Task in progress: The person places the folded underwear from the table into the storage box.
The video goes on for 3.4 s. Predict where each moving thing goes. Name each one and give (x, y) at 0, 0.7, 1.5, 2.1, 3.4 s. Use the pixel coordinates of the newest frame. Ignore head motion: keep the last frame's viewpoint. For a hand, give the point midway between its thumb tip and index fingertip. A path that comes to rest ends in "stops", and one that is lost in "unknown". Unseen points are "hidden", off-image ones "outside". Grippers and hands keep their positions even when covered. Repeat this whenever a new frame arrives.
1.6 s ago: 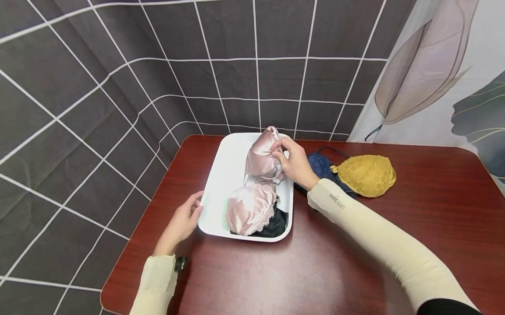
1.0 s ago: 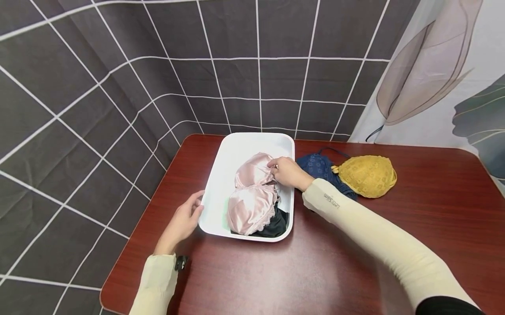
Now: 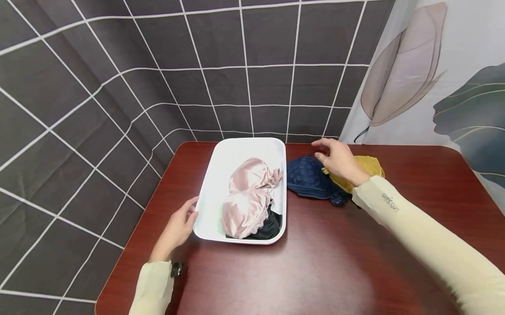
yellow lace bra: (361, 172) (361, 172) (355, 175) (356, 172) (364, 135)
right hand: (318, 149) (351, 154) (371, 165) (374, 164) (385, 135)

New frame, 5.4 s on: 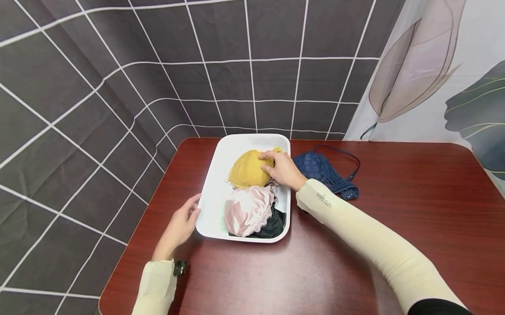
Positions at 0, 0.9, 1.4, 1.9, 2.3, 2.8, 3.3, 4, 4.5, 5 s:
navy blue lace bra: (320, 172) (320, 172) (320, 172) (320, 172) (320, 176) (318, 176) (317, 172) (322, 153) (320, 136) (283, 130)
right hand: (263, 162) (279, 155) (308, 147) (322, 157) (325, 163) (321, 162) (316, 162) (323, 145) (319, 133) (289, 133)

